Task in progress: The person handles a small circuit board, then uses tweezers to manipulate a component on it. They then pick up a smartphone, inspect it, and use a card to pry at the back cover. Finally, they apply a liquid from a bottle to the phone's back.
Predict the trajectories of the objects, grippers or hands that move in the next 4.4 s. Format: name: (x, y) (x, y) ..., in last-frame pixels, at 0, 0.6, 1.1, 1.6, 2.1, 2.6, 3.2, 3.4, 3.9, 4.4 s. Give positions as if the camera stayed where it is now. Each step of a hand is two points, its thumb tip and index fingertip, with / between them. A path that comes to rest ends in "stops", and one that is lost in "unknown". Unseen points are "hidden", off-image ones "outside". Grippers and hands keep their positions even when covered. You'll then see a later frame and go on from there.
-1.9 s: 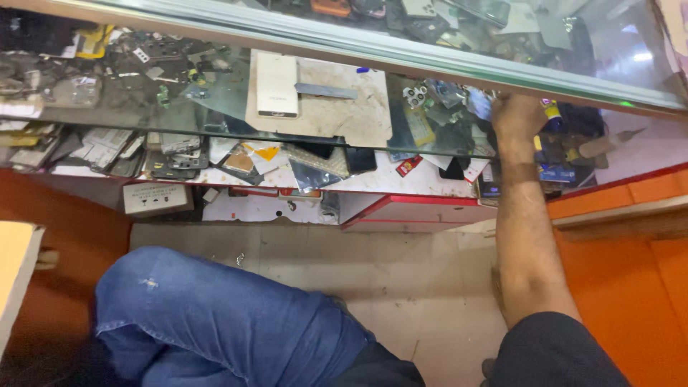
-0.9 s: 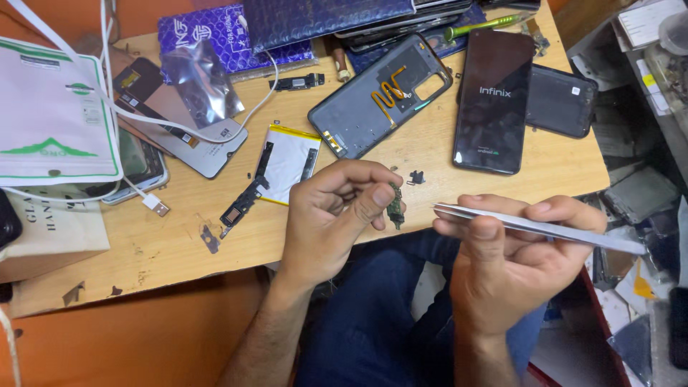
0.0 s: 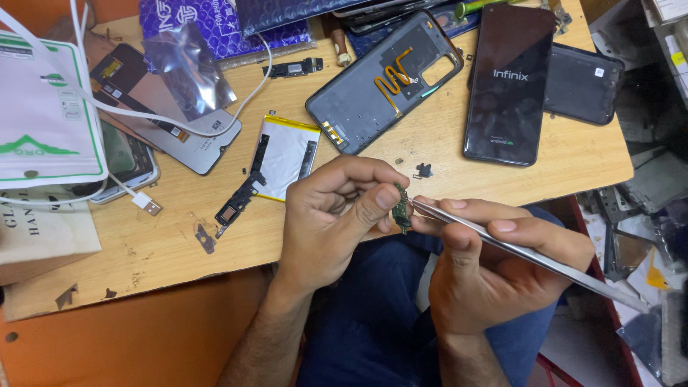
small green circuit board: (401, 209) (392, 204) (381, 202) (369, 203) (376, 207) (383, 198) (367, 193) (366, 192) (357, 180) (342, 196)
long metal tweezers: (529, 255) (507, 259) (513, 244) (527, 229) (582, 249) (546, 254) (517, 260) (515, 258) (540, 215) (550, 229)
left hand: (391, 193)/(400, 179) (381, 186)/(389, 172) (369, 185)/(377, 172) (360, 187)/(366, 175) (366, 188)/(373, 178) (375, 179)/(386, 171) (361, 171)/(378, 170) (361, 170)/(378, 168) (347, 158)/(365, 156) (341, 171)/(365, 164)
right hand: (459, 223)/(509, 227) (438, 219)/(493, 225) (457, 220)/(499, 223) (510, 223)/(521, 218) (564, 235)/(574, 237) (502, 245)/(544, 241) (458, 240)/(509, 243) (458, 236)/(507, 239) (505, 204)/(582, 197) (499, 226)/(528, 213)

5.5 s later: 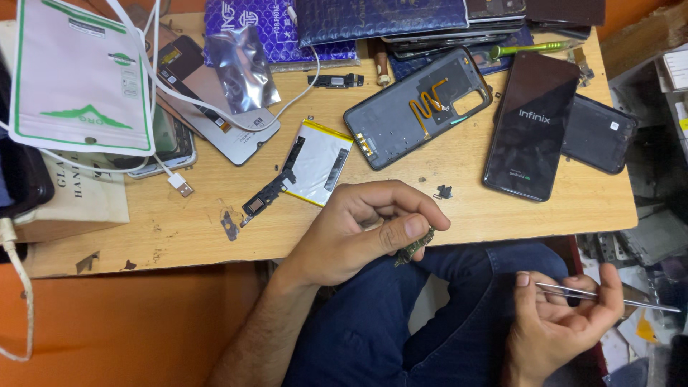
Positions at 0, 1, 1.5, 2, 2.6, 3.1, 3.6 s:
small green circuit board: (414, 247) (422, 263) (416, 283) (409, 272) stops
long metal tweezers: (602, 297) (592, 289) (503, 251) (496, 249) (502, 249) (500, 247) (504, 241)
left hand: (423, 226)/(439, 223) (427, 239)/(444, 229) (415, 263)/(434, 227) (401, 238)/(428, 208) (403, 231)/(429, 204) (403, 230)/(429, 205) (415, 233)/(435, 204)
right hand: (523, 280)/(602, 273) (525, 273)/(540, 276) (421, 275)/(434, 259) (415, 265)/(426, 262) (415, 261)/(427, 262) (416, 260)/(428, 257) (423, 253)/(432, 251)

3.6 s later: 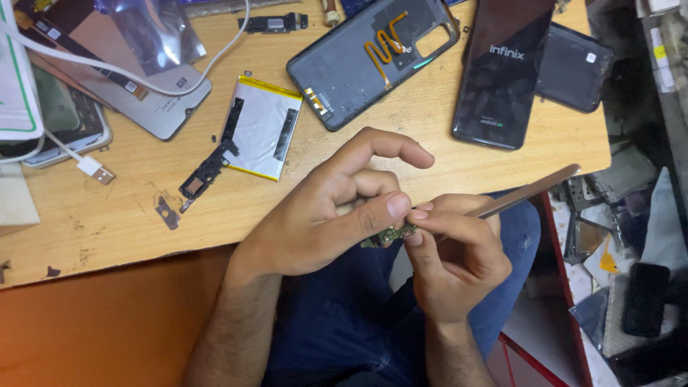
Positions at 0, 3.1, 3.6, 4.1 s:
small green circuit board: (388, 235) (192, 157) stops
right hand: (410, 223)/(421, 220) (665, 356)/(667, 363) (585, 60)/(589, 58) (541, 15)/(545, 7)

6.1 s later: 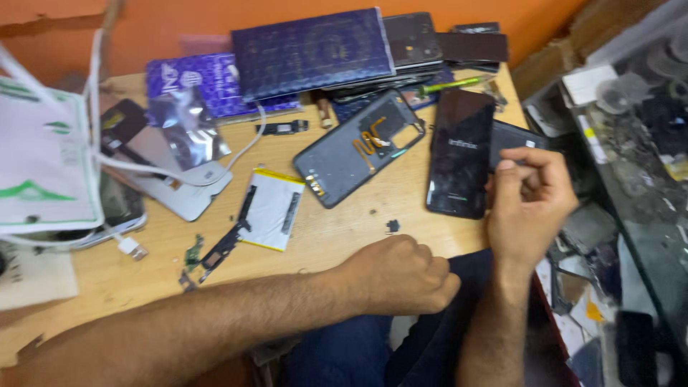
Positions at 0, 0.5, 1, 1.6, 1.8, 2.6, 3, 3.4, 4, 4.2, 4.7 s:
small green circuit board: (193, 254) (193, 254) (193, 254) (193, 254) (193, 254) (299, 192) (372, 149) (501, 177) (528, 235) (525, 238) (531, 236)
left hand: (432, 287)/(421, 282) (433, 287)/(424, 280) (427, 300)/(423, 293) (428, 308)/(423, 303) (424, 308)/(418, 304) (411, 300)/(401, 297) (402, 307)/(388, 305) (434, 298)/(427, 289) (444, 296)/(437, 289) stops
right hand: (506, 158)/(509, 159) (485, 169)/(483, 167) (486, 181)/(479, 174) (250, 262)/(242, 247) (164, 267)/(155, 258) (136, 268)/(135, 252) (343, 181)/(335, 137) (544, 197)/(541, 167) (567, 242)/(587, 224) (570, 248)/(587, 229) (571, 244)/(589, 223)

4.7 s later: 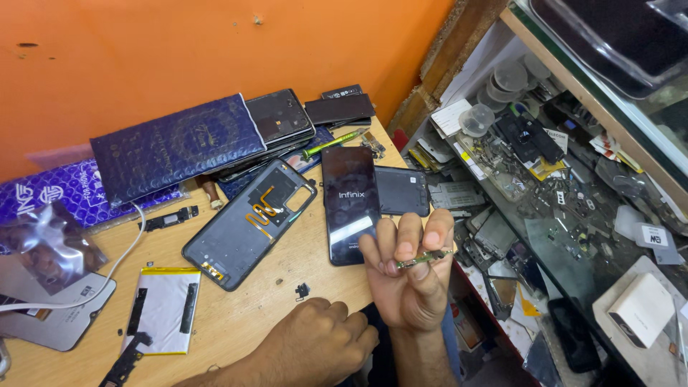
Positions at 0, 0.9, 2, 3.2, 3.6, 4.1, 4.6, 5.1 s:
small green circuit board: (421, 259) (433, 261) (425, 274) (387, 267) (395, 280) (394, 286) stops
left hand: (354, 351)/(344, 344) (359, 349)/(347, 343) (355, 352)/(346, 343) (364, 267)/(354, 259) (371, 279)/(361, 272) (371, 283)/(361, 279) stops
right hand: (417, 272)/(432, 243) (428, 271)/(438, 257) (417, 281)/(437, 260) (389, 271)/(414, 263) (396, 284)/(423, 276) (396, 291)/(422, 280) (396, 295)/(425, 285) (410, 298)/(427, 275)

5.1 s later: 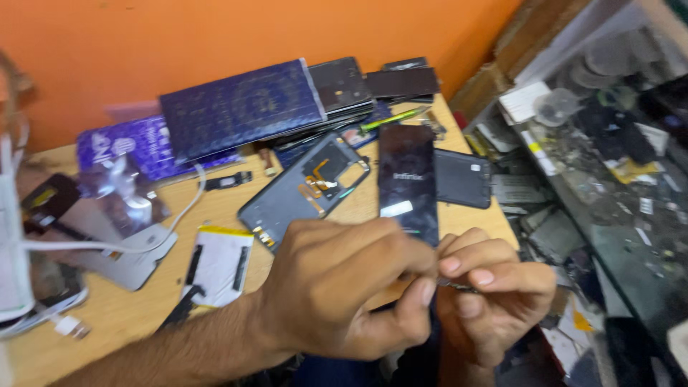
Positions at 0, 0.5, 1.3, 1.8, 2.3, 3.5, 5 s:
small green circuit board: (456, 286) (163, 257) (46, 276) (122, 330) outside stops
phone battery with yellow edge: (218, 267) (218, 267) (218, 267) (218, 267) (218, 267) (281, 292) hidden
black phone speaker module: (182, 309) (182, 309) (182, 309) (182, 309) (181, 336) (108, 355) (108, 355)
left hand: (428, 277)/(419, 271) (143, 238)/(152, 219) (35, 232)/(41, 217) (180, 288)/(127, 272) outside outside outside
right hand: (469, 298)/(492, 276) (450, 219)/(452, 220) (424, 235)/(427, 234) (465, 259)/(469, 257) (521, 275)/(521, 275) outside/(457, 371) (481, 238)/(484, 235)

